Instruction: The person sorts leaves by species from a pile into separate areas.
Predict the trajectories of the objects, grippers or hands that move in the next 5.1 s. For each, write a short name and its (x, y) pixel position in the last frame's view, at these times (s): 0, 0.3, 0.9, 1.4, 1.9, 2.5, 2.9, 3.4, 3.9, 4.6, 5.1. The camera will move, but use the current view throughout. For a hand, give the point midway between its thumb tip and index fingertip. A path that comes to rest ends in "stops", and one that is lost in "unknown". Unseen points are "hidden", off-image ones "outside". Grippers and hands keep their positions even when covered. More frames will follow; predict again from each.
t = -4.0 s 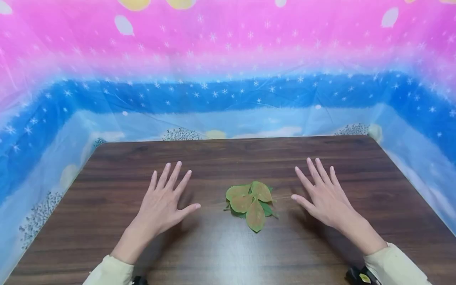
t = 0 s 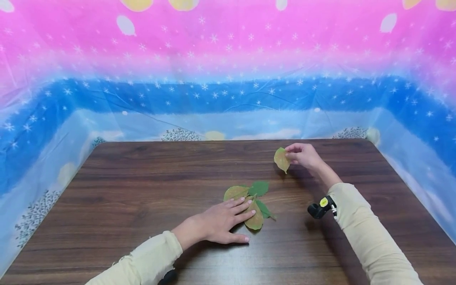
yellow-brown leaf: (281, 160) (293, 161) (315, 162) (318, 166) stops
yellow-brown leaf: (254, 219) (254, 219) (254, 219) (254, 219) (256, 221) (255, 220) (252, 223) (252, 214) (247, 203) (261, 180) (269, 167)
right hand: (278, 153) (288, 154) (310, 155) (312, 160) stops

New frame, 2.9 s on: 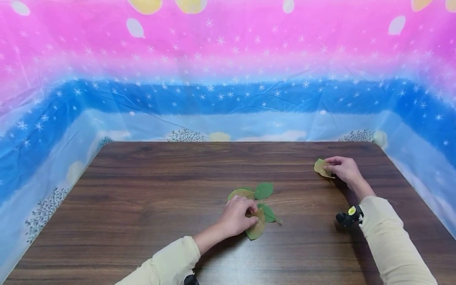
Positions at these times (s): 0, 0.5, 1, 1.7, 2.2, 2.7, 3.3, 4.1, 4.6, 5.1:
yellow-brown leaf: (256, 225) (256, 216) (252, 204) (266, 181) (274, 169) (291, 167) (301, 170) (306, 170) stops
left hand: (251, 214) (247, 204) (246, 193) (257, 172) (263, 163) (278, 162) (288, 165) (292, 165) (292, 165) (294, 158)

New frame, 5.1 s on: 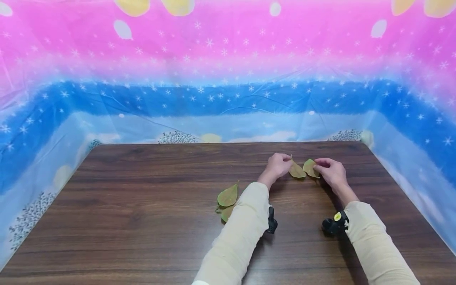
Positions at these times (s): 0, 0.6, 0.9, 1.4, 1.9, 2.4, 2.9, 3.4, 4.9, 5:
yellow-brown leaf: (227, 215) (227, 215) (227, 215) (227, 215) (227, 215) (227, 215) (227, 215) (233, 217) (238, 203) (240, 202)
left hand: (284, 158) (272, 151) (259, 164) (243, 179) (230, 187) (226, 192) (226, 199) (226, 202) stops
right hand: (307, 163) (309, 158) (306, 154) (287, 157) (262, 171) (241, 196) (232, 209) (231, 210) (238, 190) (239, 189)

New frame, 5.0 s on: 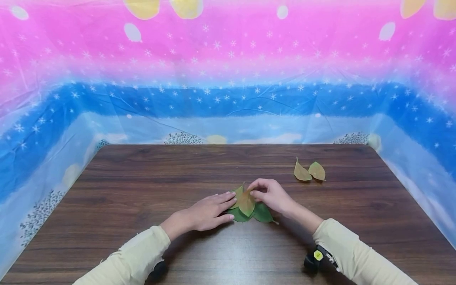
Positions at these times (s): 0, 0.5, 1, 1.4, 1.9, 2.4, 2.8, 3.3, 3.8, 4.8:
yellow-brown leaf: (247, 203) (255, 193) (267, 179) (275, 176) (282, 171) (286, 170) stops
right hand: (244, 190) (250, 181) (262, 168) (270, 165) (278, 161) (283, 162) stops

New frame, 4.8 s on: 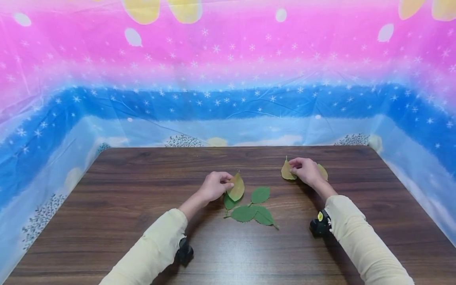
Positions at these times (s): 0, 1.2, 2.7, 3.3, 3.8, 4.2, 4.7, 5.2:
yellow-brown leaf: (236, 188) (266, 171) (273, 170) stops
left hand: (230, 182) (256, 167) (263, 164) (266, 166) (262, 168) (260, 171) (243, 181) (235, 189)
right hand: (283, 165) (283, 165) (282, 166) (283, 164) (284, 161) (273, 165) (249, 196) (243, 217)

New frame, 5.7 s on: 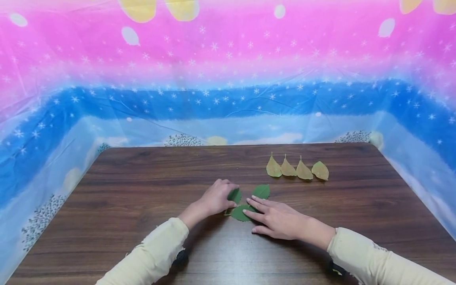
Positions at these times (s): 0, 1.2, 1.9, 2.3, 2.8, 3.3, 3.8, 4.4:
green serrated leaf: (234, 196) (231, 195) (213, 181) (190, 174) (167, 175) (163, 177) stops
left hand: (234, 193) (227, 193) (208, 178) (187, 171) (164, 171) (160, 174) stops

